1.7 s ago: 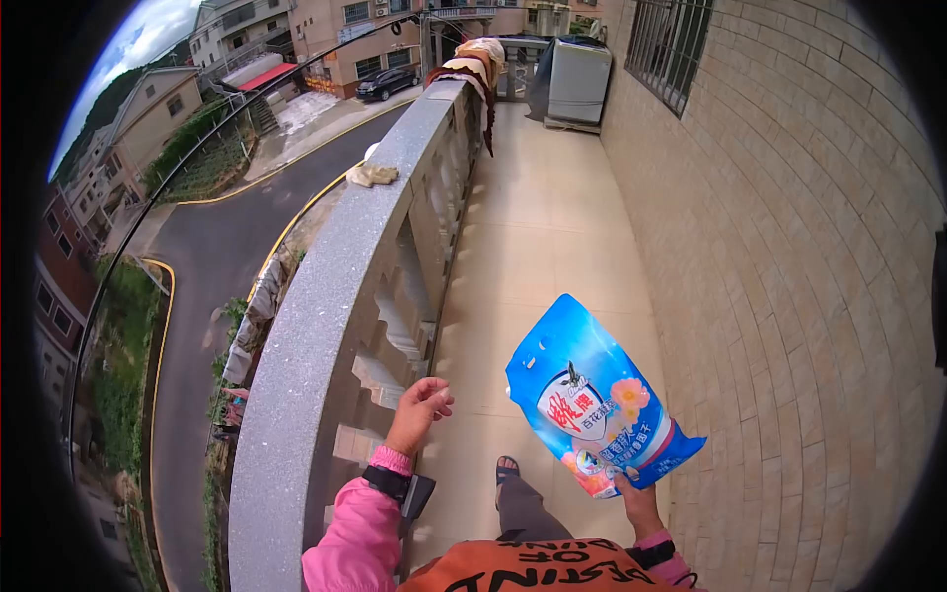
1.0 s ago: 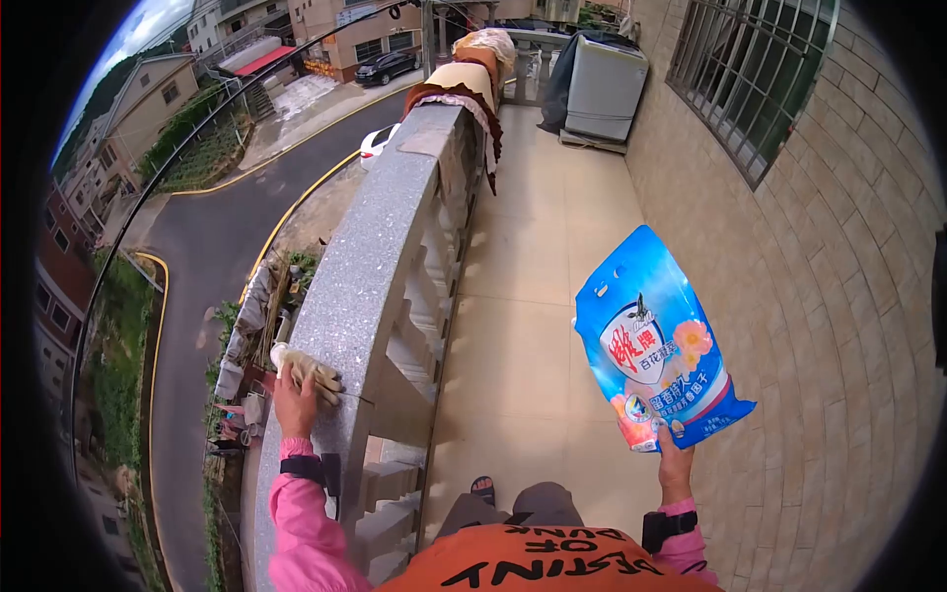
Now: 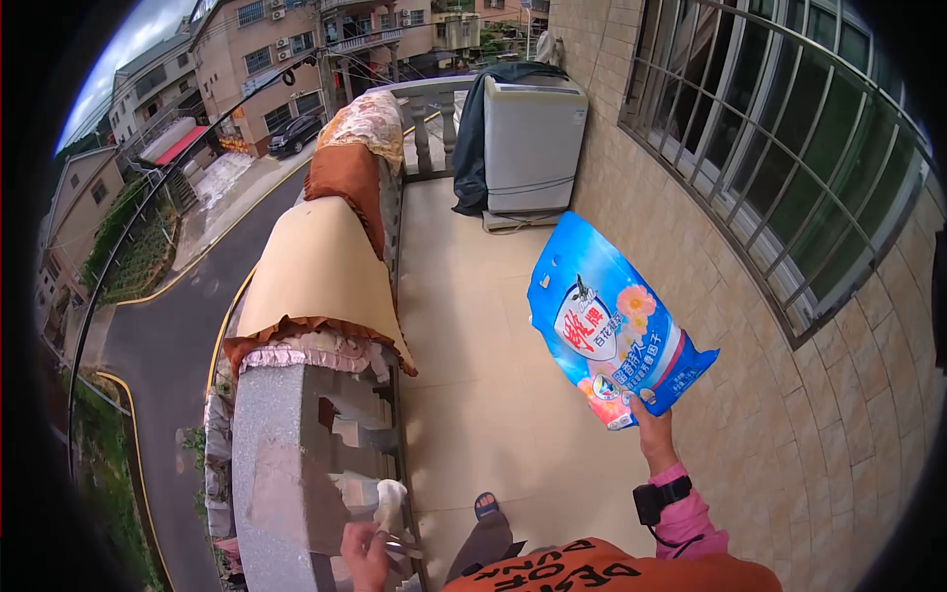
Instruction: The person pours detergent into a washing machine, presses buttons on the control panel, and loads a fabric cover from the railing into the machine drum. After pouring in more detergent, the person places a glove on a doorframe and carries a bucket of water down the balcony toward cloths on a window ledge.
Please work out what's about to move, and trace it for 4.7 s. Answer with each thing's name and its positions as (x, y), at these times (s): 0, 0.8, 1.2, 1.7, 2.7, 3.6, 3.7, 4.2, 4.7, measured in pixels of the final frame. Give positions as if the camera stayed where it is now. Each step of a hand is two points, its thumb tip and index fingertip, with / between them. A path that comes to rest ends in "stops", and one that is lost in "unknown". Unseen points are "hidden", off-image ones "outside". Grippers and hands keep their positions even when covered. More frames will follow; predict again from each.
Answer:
blue detergent bag: (611, 326) (580, 117) (561, 46) (548, 57) (556, 72) stops
off-white work glove: (391, 514) (448, 222) (458, 163) (476, 125) (477, 99) (529, 79) stops
left hand: (384, 538)/(381, 534) (440, 217)/(438, 219) (457, 159)/(457, 160) (477, 119)/(477, 120) (487, 82)/(483, 84) (533, 73)/(538, 77) (534, 73)/(539, 76) stops
right hand: (633, 398)/(641, 381) (593, 142)/(597, 141) (568, 63)/(574, 62) (561, 60)/(563, 63) stops

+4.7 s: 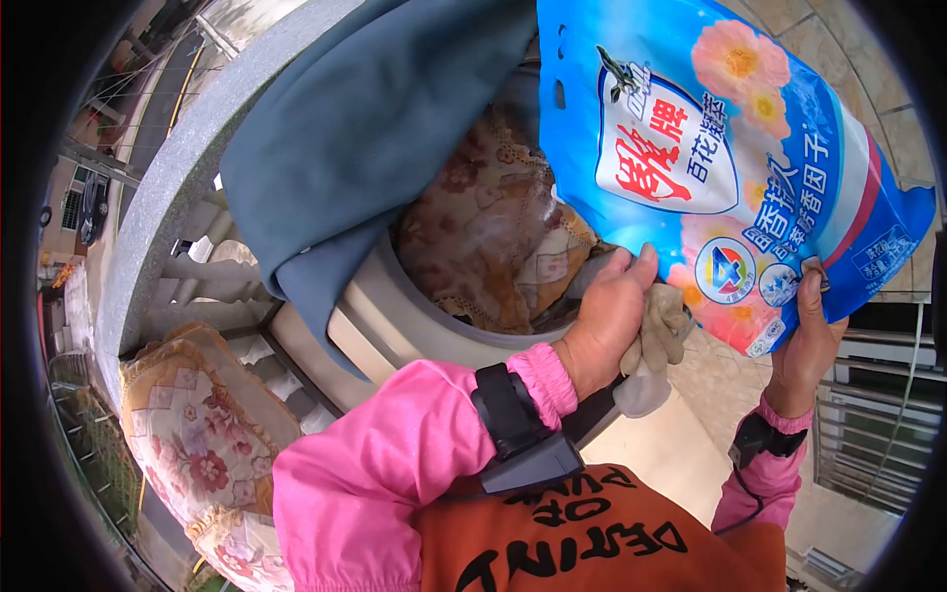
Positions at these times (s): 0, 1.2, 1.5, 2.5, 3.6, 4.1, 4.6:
blue detergent bag: (718, 170) (747, 227) (760, 197) (725, 239) (742, 216) (727, 208) (710, 203)
off-white work glove: (654, 343) (646, 333) (640, 321) (640, 334) (542, 179) (523, 204) (522, 217)
left hand: (653, 249)/(669, 243) (641, 224)/(663, 222) (622, 227)/(646, 235) (637, 237)/(653, 237) (619, 147)/(623, 124) (586, 161)/(592, 162) (581, 169)/(585, 173)
right hand: (814, 280)/(815, 254) (790, 321)/(801, 286) (831, 329)/(832, 304) (768, 323)/(794, 291) (819, 322)/(851, 284) (821, 298)/(843, 267) (753, 293)/(772, 264)

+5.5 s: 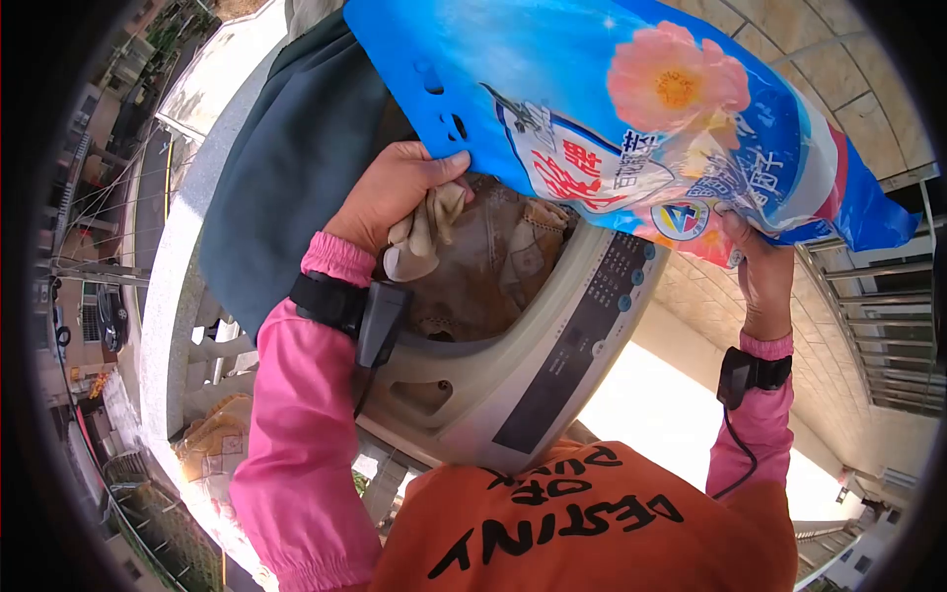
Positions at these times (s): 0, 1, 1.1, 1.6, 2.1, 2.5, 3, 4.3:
blue detergent bag: (629, 133) (615, 139) (623, 146) (631, 137) (699, 262) (710, 343) (688, 343) (644, 324)
off-white work glove: (425, 229) (446, 256) (449, 261) (462, 257) (769, 328) (737, 329) hidden (256, 452)
left hand: (466, 155)/(474, 168) (463, 165)/(471, 188) (471, 176)/(475, 196) (502, 149)/(502, 167) (807, 235)/(799, 225) (770, 348)/(775, 345) (743, 367)/(740, 351) (220, 432)/(222, 424)
right hand: (725, 217)/(738, 181) (745, 210)/(747, 196) (749, 219)/(756, 200) (732, 264)/(738, 239) (682, 358)/(665, 343) (786, 396)/(807, 357) (711, 337)/(708, 335) (695, 225)/(689, 191)

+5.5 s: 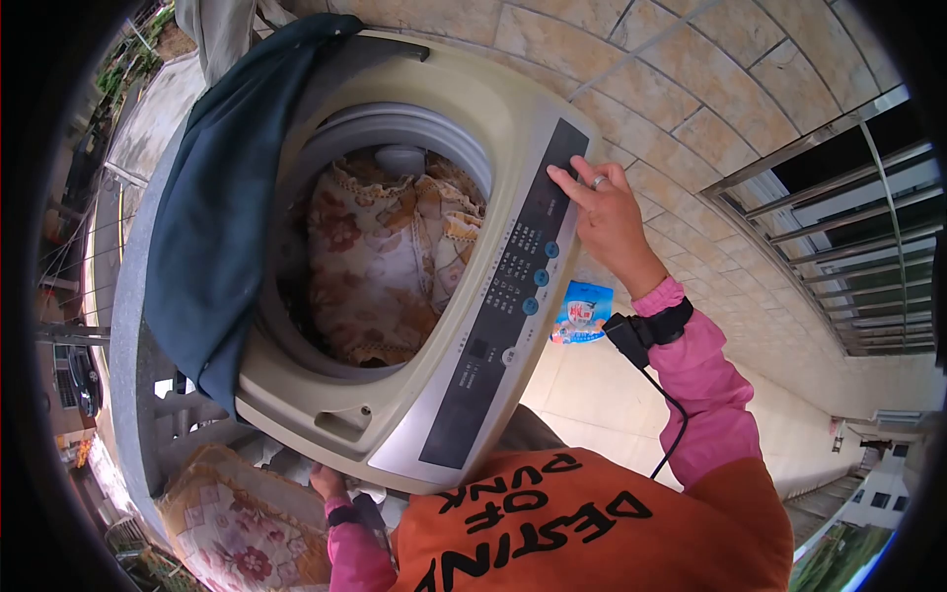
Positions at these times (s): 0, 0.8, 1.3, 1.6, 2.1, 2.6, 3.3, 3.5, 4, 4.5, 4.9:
off-white work glove: hidden hidden hidden (361, 484) (371, 488) (372, 481) (369, 473) (395, 494) (474, 546) outside outside
floral quilted cover: (229, 580) (229, 580) (229, 580) (229, 580) (229, 580) (229, 580) (229, 580) (229, 580) (229, 580) outside outside
left hand: (325, 454)/(327, 455) (330, 458)/(336, 458) (340, 452)/(339, 451) (346, 464)/(348, 466) (348, 461)/(348, 462) (357, 455)/(358, 456) (354, 448)/(355, 449) (349, 468)/(351, 467) (444, 543)/(446, 535) outside outside
right hand: (587, 209)/(554, 173) (585, 225)/(548, 199) (598, 221)/(573, 194) (568, 337)/(562, 323) (544, 410)/(538, 403) (534, 416)/(531, 411) (521, 424)/(518, 415) (496, 432)/(490, 420) (475, 491)/(456, 480) (457, 543)/(445, 536) outside/(382, 586)

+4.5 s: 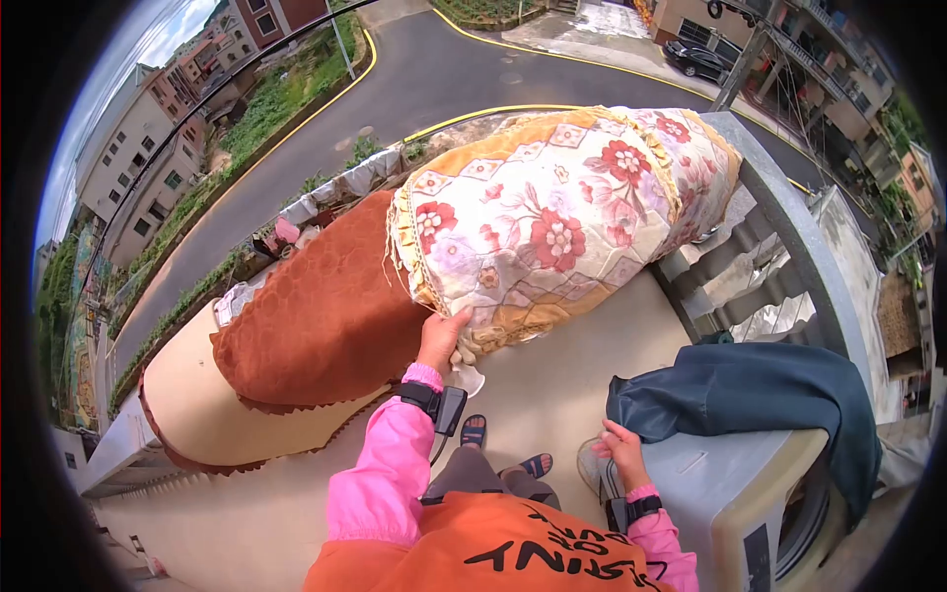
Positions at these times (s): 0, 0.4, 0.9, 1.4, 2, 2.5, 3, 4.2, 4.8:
off-white work glove: (465, 367) (420, 367) (364, 366) (335, 381) (424, 527) (412, 545) (403, 544) (447, 589) outside
rust-brown fabric cover: (318, 318) (318, 318) (318, 318) (318, 318) (318, 318) (390, 408) (356, 426) (488, 566) outside
floral quilted cover: (533, 229) (511, 290) (479, 238) (474, 268) (506, 241) stops
left hand: (469, 316)/(467, 313) (461, 435)/(467, 416) (365, 324)/(362, 321) (318, 330)/(322, 326) (416, 498)/(417, 501) (406, 527)/(410, 528) (398, 525)/(399, 525) outside/(509, 571) outside
right hand: (603, 438)/(603, 425) (614, 330)/(614, 322) (522, 283)/(548, 254) (479, 274)/(476, 244) (470, 357)/(465, 339) (424, 377)/(421, 371) (421, 422)/(423, 421) outside/(530, 538) outside

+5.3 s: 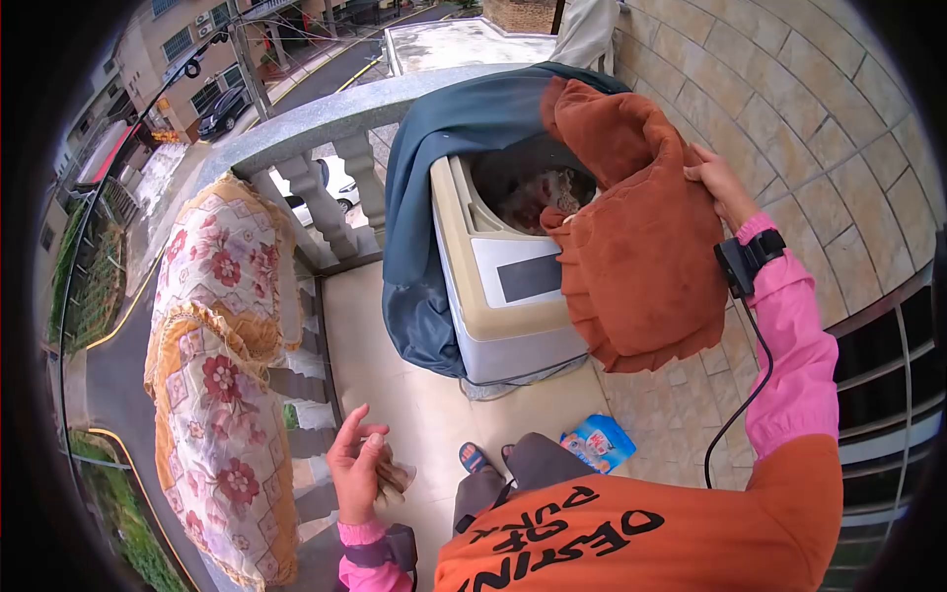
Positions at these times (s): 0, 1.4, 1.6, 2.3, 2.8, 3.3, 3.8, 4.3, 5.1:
off-white work glove: (391, 474) (414, 368) (416, 365) (411, 374) (412, 393) (439, 394) (463, 468) (529, 511) (532, 499)
rust-brown fabric cover: (639, 237) (524, 229) (528, 248) (545, 214) (533, 244) (539, 219) hidden hidden hidden
left hand: (380, 437)/(365, 408) (402, 336)/(394, 333) (405, 334)/(396, 332) (398, 347)/(391, 341) (399, 361)/(390, 356) (438, 360)/(435, 352) (485, 442)/(483, 437) (531, 481)/(529, 486) (528, 480)/(525, 484)
right hand: (687, 168)/(683, 149) (530, 219)/(504, 201) (553, 245)/(528, 214) (587, 192)/(590, 184) (554, 264)/(534, 256) (600, 190)/(586, 170) (672, 455)/(673, 449) (620, 506)/(618, 505) (608, 457)/(611, 459)

